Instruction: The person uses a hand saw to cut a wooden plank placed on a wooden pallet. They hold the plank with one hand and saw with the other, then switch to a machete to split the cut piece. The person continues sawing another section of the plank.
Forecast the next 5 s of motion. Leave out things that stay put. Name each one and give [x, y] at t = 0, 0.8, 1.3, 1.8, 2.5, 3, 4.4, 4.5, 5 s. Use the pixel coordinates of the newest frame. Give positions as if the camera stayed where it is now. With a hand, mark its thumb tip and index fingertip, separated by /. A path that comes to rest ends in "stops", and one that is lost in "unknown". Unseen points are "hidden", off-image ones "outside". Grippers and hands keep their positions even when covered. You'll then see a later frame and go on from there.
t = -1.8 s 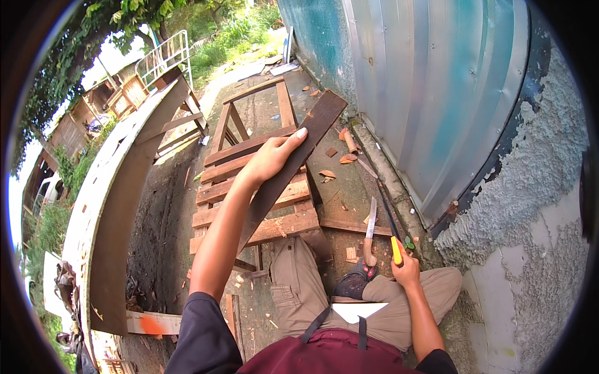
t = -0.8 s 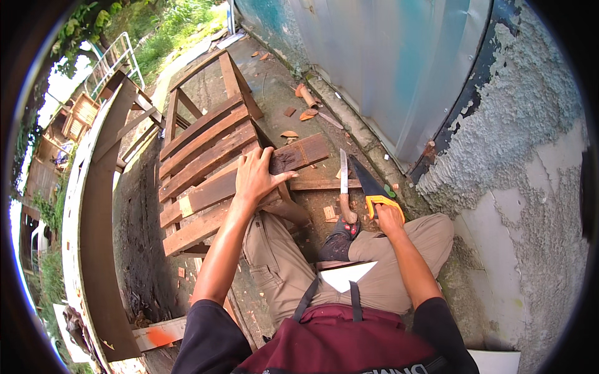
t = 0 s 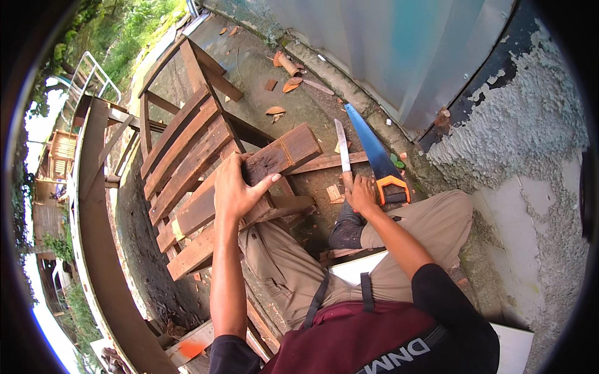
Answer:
dark brown wooden plank: [248, 178] [188, 148] [189, 219] [367, 87] [313, 157] [311, 161] [322, 205] [323, 196] [317, 180]
machete with wooden handle: [344, 154] [368, 170] [384, 174] [384, 172] [389, 170] [367, 168] [330, 182] [323, 193] [327, 173]
left hand: [275, 176]/[247, 161] [218, 161]/[196, 128] [272, 253]/[145, 208] [420, 153]/[272, 37] [327, 144]/[282, 127] [330, 165]/[299, 151] [320, 206]/[309, 189] [317, 199]/[308, 184] [309, 182]/[301, 170]
right hand: [351, 189]/[359, 177] [363, 177]/[372, 183] [382, 185]/[382, 192] [382, 182]/[384, 192] [385, 183]/[385, 191] [377, 189]/[376, 192] [341, 232]/[347, 221] [341, 238]/[347, 227] [335, 236]/[341, 219]

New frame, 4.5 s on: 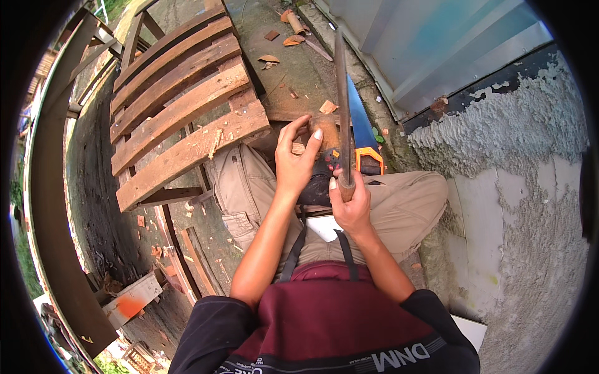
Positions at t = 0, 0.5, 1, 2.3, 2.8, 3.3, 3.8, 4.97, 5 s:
dark brown wooden plank: [323, 134] [319, 117] [319, 118] [326, 114] [326, 123] [322, 115] [307, 119] [303, 136] [304, 136]
machete with wooden handle: [343, 117] [370, 86] [334, 108] [355, 89] [329, 113] [369, 128] [347, 133] [339, 144] [340, 143]
left hand: [318, 134]/[308, 119] [313, 115]/[303, 105] [315, 115]/[304, 103] [316, 111]/[306, 99] [322, 122]/[310, 115] [313, 118]/[305, 112] [281, 109]/[280, 100] [224, 62]/[293, 91] [225, 62]/[292, 90]
right hand: [331, 182]/[338, 172] [335, 171]/[347, 154] [332, 172]/[332, 165] [346, 165]/[349, 156] [333, 177]/[339, 168] [357, 179]/[354, 174] [337, 166]/[339, 169] [330, 164]/[336, 163] [330, 164]/[337, 161]

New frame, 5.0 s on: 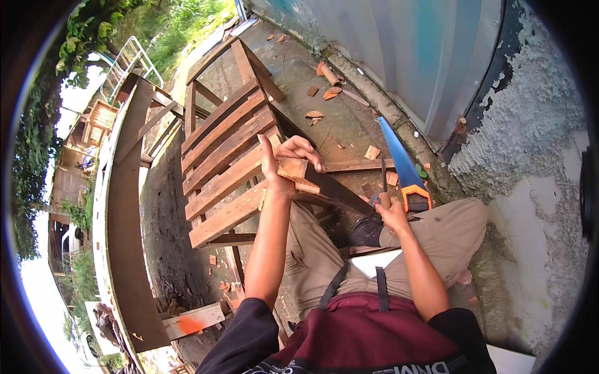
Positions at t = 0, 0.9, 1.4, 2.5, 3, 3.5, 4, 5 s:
dark brown wooden plank: [323, 185] [338, 162] [350, 113] [267, 172] [263, 177] [258, 187] stops
machete with wooden handle: [384, 182] [379, 188] [374, 194] [387, 176] [387, 164] [349, 140] [351, 146] [349, 158]
left hand: [254, 137]/[307, 151] [305, 149]/[318, 139] [339, 170]/[315, 116] [293, 180]/[270, 151] [293, 184]/[270, 153] [268, 166]/[261, 171] [264, 165]/[259, 170] [263, 164]/[259, 169]
right hand: [376, 203]/[384, 200] [339, 167]/[350, 152] [372, 147]/[369, 141] [399, 193]/[403, 194] [392, 183]/[400, 184] [352, 174]/[341, 181] [353, 175]/[341, 185] [348, 197]/[337, 205]

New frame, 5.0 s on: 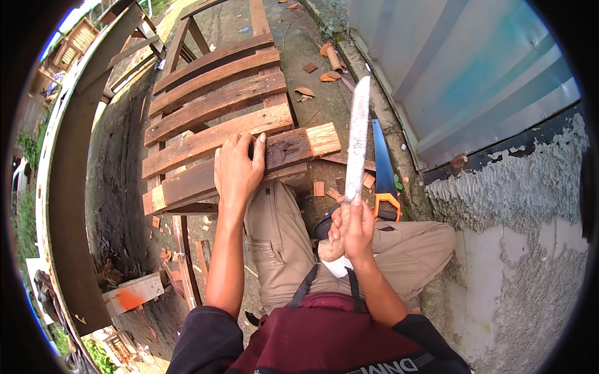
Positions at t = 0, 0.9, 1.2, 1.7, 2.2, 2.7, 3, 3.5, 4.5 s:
machete with wooden handle: [356, 159] [342, 168] [357, 164] [357, 161] [358, 163] [368, 164] [358, 167] [335, 164] [338, 159]

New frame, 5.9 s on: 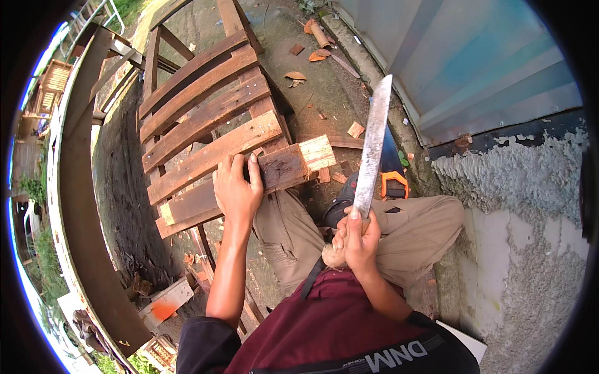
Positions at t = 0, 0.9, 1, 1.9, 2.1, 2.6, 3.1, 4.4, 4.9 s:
machete with wooden handle: [371, 164] [366, 167] [363, 167] [369, 171] [326, 180] [329, 173] [317, 184] [323, 187] [322, 187]
right hand: [341, 219]/[337, 221] [349, 217]/[343, 218] [348, 217]/[342, 218] [344, 223]/[339, 224] [332, 226]/[327, 229] [332, 217]/[329, 218] [329, 225]/[326, 228] [330, 233]/[326, 231] [338, 229]/[333, 226]

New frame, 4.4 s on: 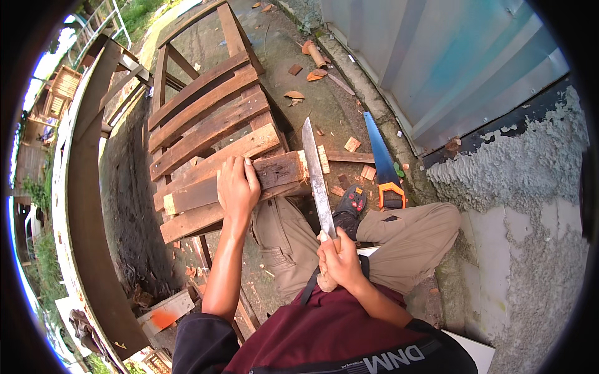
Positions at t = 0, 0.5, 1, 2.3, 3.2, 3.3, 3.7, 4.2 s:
machete with wooden handle: [319, 192] [318, 191] [317, 192] [318, 195] [339, 183] [338, 175] [326, 192] [317, 193]
right hand: [326, 235]/[323, 234] [334, 230]/[330, 229] [330, 232]/[326, 234] [324, 235]/[321, 235] [331, 234]/[333, 239] [331, 233]/[336, 235] [329, 240]/[335, 236] [320, 242]/[330, 233]

